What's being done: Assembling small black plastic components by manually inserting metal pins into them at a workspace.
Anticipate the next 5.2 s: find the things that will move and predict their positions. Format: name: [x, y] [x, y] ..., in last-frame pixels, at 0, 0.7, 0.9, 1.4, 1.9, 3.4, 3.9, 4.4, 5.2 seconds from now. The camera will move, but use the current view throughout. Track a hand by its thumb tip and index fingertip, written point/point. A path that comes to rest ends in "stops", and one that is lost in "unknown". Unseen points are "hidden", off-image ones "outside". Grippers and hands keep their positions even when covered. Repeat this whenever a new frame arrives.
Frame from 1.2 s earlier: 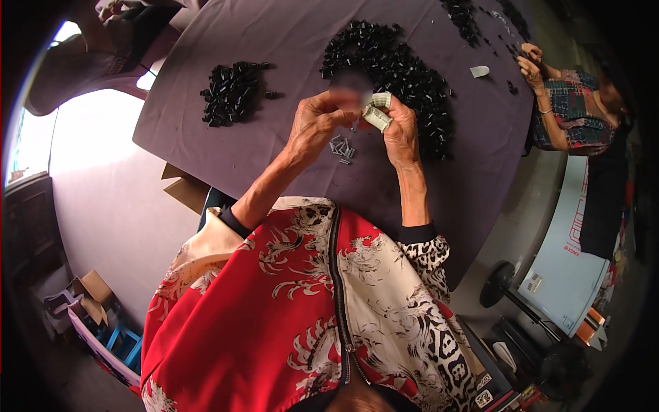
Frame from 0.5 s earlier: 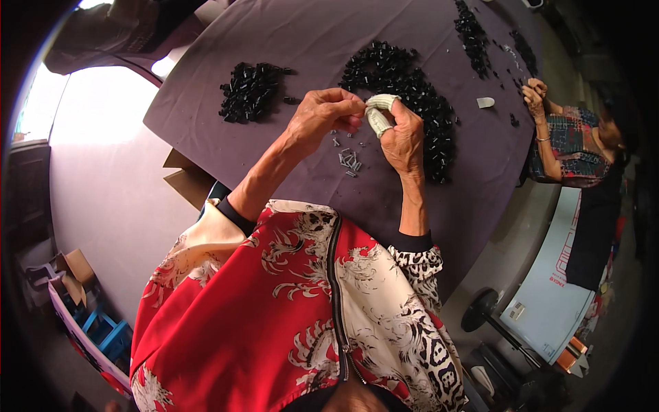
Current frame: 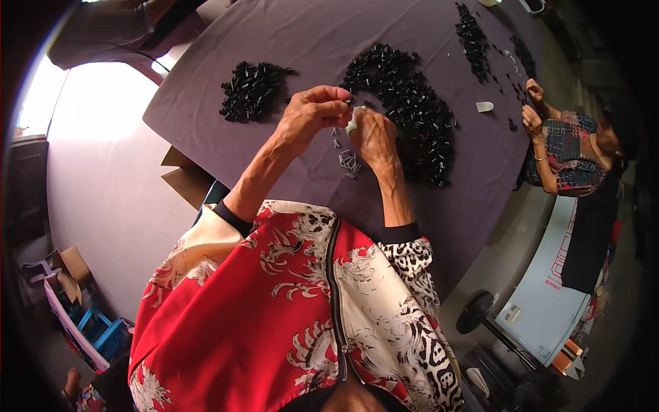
small black plastic housing: [348, 103] [391, 110] [398, 110] [401, 115] [400, 114] hidden [395, 82] [396, 85] [408, 114]
left hand: [344, 103]/[344, 99] [387, 111]/[388, 104] [395, 114]/[397, 107] [398, 118]/[400, 111] [399, 119]/[399, 113] unknown
right hand: [354, 122]/[357, 120] [413, 108]/[405, 99] [420, 112]/[412, 102] [420, 115]/[412, 106] [411, 114]/[411, 107] [407, 127]/[407, 129] [393, 144]/[395, 145] [387, 128]/[391, 124] [419, 126]/[420, 112]

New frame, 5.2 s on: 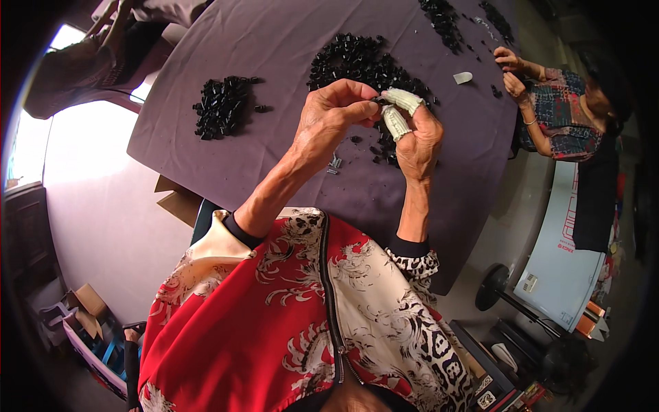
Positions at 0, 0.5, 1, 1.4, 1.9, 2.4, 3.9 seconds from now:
left hand: [373, 102]/[374, 97] [375, 100]/[375, 93] [375, 105]/[374, 98] [377, 107]/[376, 98] [377, 107]/[375, 99] [372, 102]/[373, 105] [380, 136]/[382, 142]
right hand: [392, 110]/[390, 95] [396, 110]/[392, 91] [410, 108]/[405, 85] [402, 102]/[397, 86] [396, 103]/[391, 90] [386, 111]/[387, 91] [379, 143]/[386, 138]

